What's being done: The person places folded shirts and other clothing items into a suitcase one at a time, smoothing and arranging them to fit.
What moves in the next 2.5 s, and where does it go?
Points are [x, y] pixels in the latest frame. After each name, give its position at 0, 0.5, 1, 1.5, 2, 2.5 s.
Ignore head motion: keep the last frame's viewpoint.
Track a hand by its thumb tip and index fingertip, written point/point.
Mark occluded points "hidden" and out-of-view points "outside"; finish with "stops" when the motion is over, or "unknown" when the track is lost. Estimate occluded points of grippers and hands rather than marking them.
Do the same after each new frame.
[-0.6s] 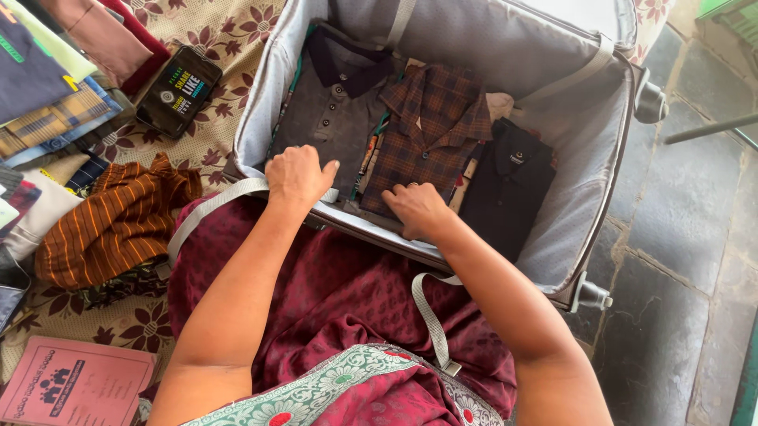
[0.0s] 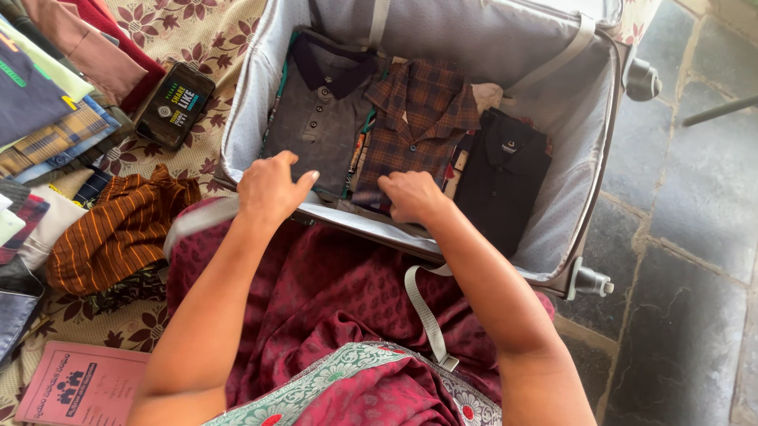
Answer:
blue and orange plaid folded shirt: [413, 135] [424, 123] [419, 116] [337, 205] [278, 201] outside
left hand: [314, 175]/[293, 161] [325, 204]/[307, 177] [337, 146]/[365, 160] [284, 136]/[365, 144] [178, 157]/[244, 127] outside
right hand: [398, 209]/[390, 190] [405, 173]/[401, 165] [424, 155]/[415, 137] [336, 297]/[308, 282] [425, 219]/[431, 206] [417, 224]/[427, 213]

